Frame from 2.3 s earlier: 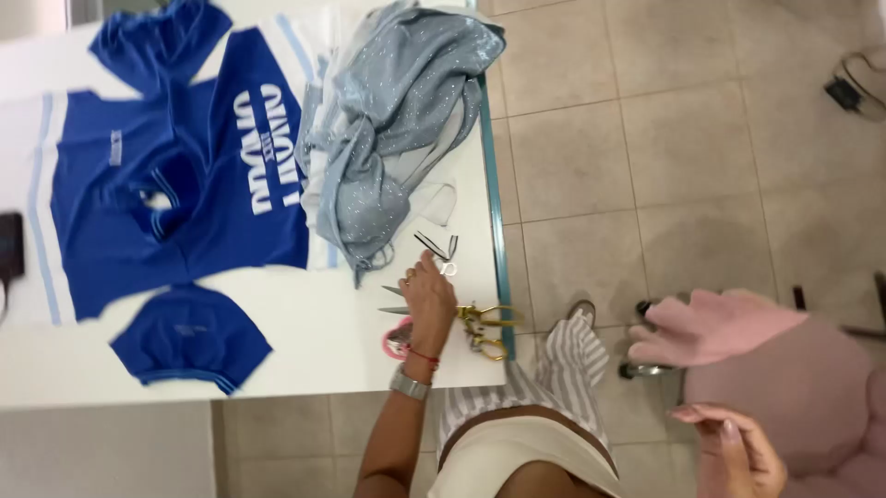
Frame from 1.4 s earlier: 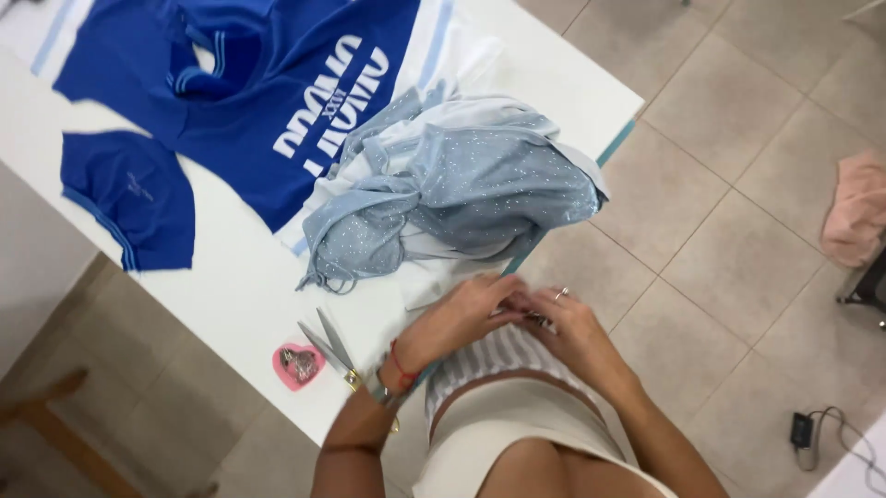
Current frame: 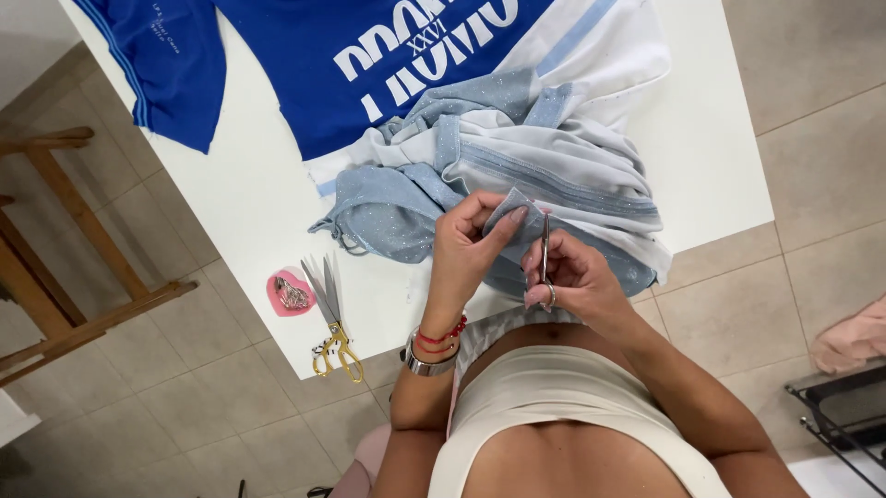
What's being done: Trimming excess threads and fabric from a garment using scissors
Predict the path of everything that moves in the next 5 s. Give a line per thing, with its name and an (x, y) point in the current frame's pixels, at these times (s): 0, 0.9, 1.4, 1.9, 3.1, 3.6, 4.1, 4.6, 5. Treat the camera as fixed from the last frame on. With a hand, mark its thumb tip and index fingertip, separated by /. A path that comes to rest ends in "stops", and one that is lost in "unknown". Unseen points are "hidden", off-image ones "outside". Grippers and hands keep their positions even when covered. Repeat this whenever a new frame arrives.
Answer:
small silver scissors: (544, 260) (557, 263) (558, 261) (560, 259) (560, 268) (559, 265) stops
left hand: (526, 215)/(525, 207) (522, 217)/(513, 208) (526, 218)/(508, 206) (523, 219)/(498, 208) (526, 224)/(493, 217) stops
right hand: (525, 296)/(528, 262) (551, 305)/(535, 275) (554, 296)/(533, 274) (561, 286)/(535, 271) (562, 307)/(531, 285) (566, 297)/(531, 281) (571, 289)/(535, 274) stops

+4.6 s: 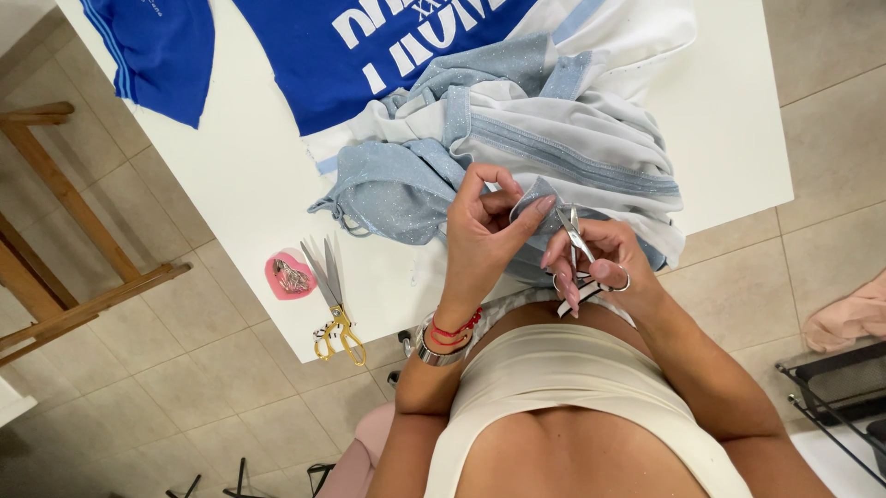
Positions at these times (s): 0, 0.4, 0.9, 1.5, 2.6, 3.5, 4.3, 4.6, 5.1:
small silver scissors: (576, 243) (575, 242) (569, 244) (570, 244) (570, 245) (571, 243) (577, 240) (579, 241) (633, 208)
left hand: (545, 202)/(509, 195) (548, 204)/(511, 196) (544, 200)/(507, 197) (551, 201)/(507, 197) (546, 202)/(501, 201) (547, 199)/(502, 199) (548, 207)/(511, 195) (549, 208)/(513, 197) (550, 206)/(547, 198)
right hand: (594, 268)/(552, 258) (591, 272)/(550, 256) (567, 281)/(545, 254) (558, 282)/(545, 254) (567, 283)/(550, 264) (572, 277)/(548, 261) (569, 276)/(552, 257) (569, 275)/(552, 255) (573, 214)/(594, 194)

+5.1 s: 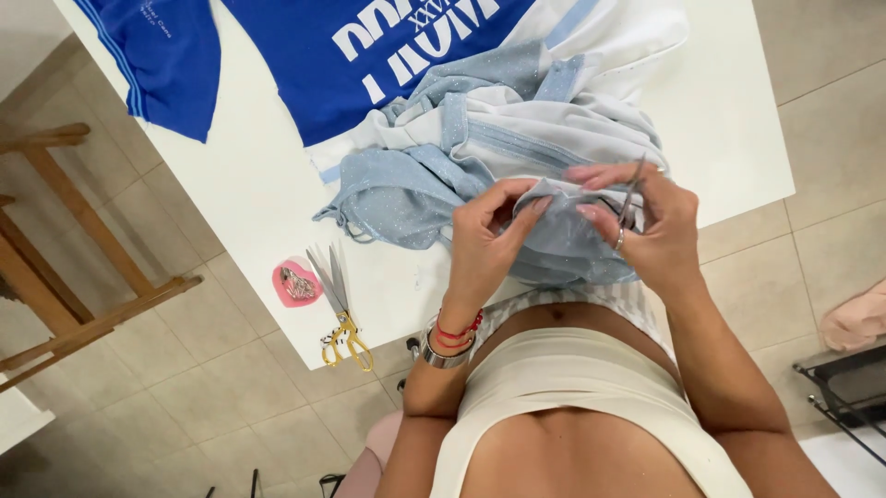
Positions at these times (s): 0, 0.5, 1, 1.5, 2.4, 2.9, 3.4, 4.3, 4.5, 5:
small silver scissors: (629, 201) (616, 204) (610, 208) (651, 226) (561, 244) stops
right hand: (570, 209)/(590, 188) (563, 212)/(586, 194) (563, 207)/(589, 190) (583, 225)/(613, 215) (544, 277)/(526, 268) (537, 281)/(525, 274) (539, 280)/(526, 276) (544, 273)/(526, 270) (542, 272)/(525, 269) (537, 277)/(525, 274)

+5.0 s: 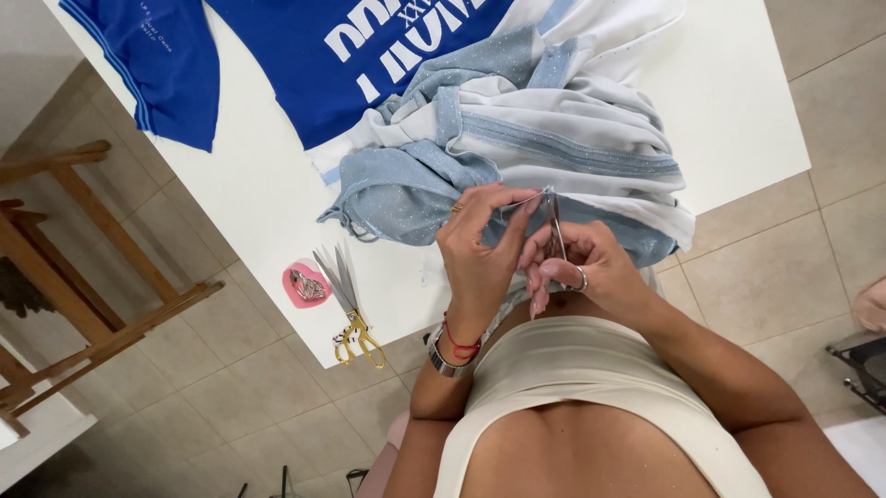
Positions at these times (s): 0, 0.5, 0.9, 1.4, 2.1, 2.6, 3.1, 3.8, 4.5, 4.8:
small silver scissors: (558, 237) (557, 235) (605, 202) (609, 204) (619, 181) (596, 176) (596, 198) (596, 203) (591, 204) (582, 251)
left hand: (533, 197)/(532, 197) (538, 203)/(532, 201) (534, 200)/(533, 197) (532, 197)/(530, 197) (543, 171)/(538, 167) (538, 180)/(547, 163) (558, 205)/(538, 195) (538, 194)/(532, 201) (538, 196)/(536, 212) (525, 191)/(530, 208)
right hand: (535, 273)/(524, 271) (528, 264)/(530, 266) (557, 203)/(567, 184) (569, 200)/(572, 194) (581, 203)/(581, 189) (561, 200)/(560, 188) (564, 204)/(561, 192) (560, 204)/(556, 195) (557, 208)/(555, 199) (543, 286)/(547, 231)

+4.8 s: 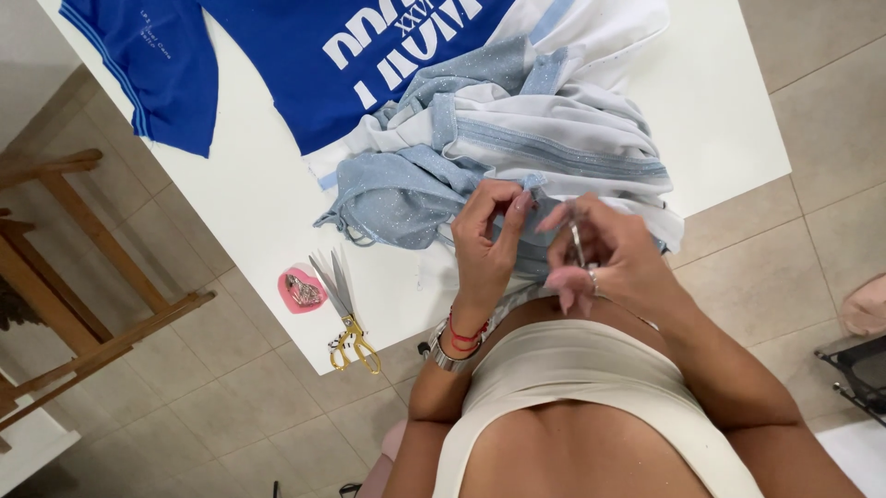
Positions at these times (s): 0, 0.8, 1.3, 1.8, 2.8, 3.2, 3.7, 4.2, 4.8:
small silver scissors: (579, 249) (551, 240) (564, 239) (578, 199) (550, 242) (551, 242) (552, 239) (550, 237) (572, 205)
left hand: (523, 191)/(528, 208) (526, 193)/(527, 208) (520, 194)/(526, 208) (524, 196)/(530, 207) (520, 192)/(529, 205) (520, 193)/(527, 206) (520, 196)/(525, 211) (521, 196)/(526, 211) (520, 197)/(517, 223)
right hand: (541, 284)/(545, 231) (532, 272)/(529, 237) (531, 260)/(536, 235) (549, 195)/(554, 191) (527, 278)/(533, 277) (528, 273)/(534, 270) (527, 272)/(533, 263) (527, 265)/(535, 263) (541, 200)/(548, 193)

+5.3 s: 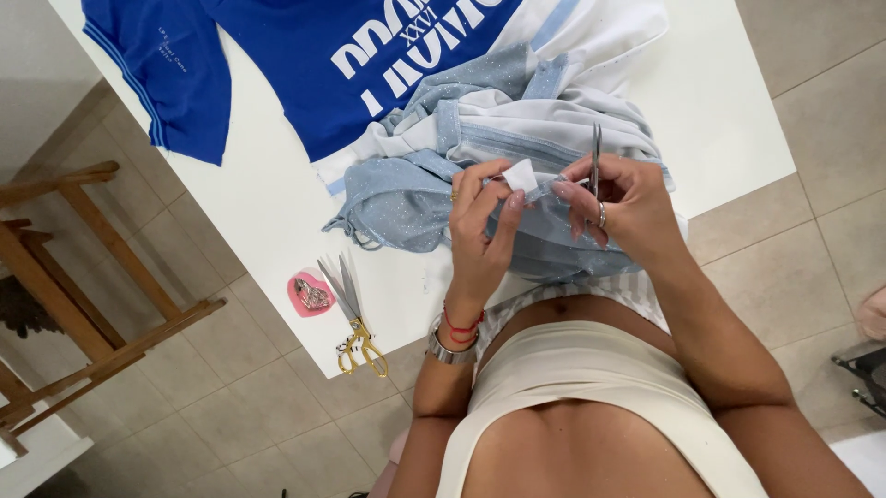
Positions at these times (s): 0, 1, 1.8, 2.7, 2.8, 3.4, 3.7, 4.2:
small silver scissors: (595, 173) (643, 206) (746, 185) (559, 190) (560, 187) (565, 195) (567, 190) (555, 247)
light blue and white glittery garment: (504, 172) (505, 175) (524, 178) (503, 175) stops
left hand: (517, 190)/(525, 204) (516, 177)/(517, 175) (500, 210)/(489, 217) (499, 198)/(496, 193) (485, 199)/(475, 191) (513, 200)/(506, 215) (505, 206)/(503, 223) (502, 204)/(513, 212)
right hand: (561, 193)/(563, 194) (610, 206)/(610, 214) (729, 192)/(711, 179) (534, 213)/(535, 205) (537, 212)/(536, 205) (540, 212)/(533, 206) (540, 207)/(535, 201) (532, 284)/(521, 242)

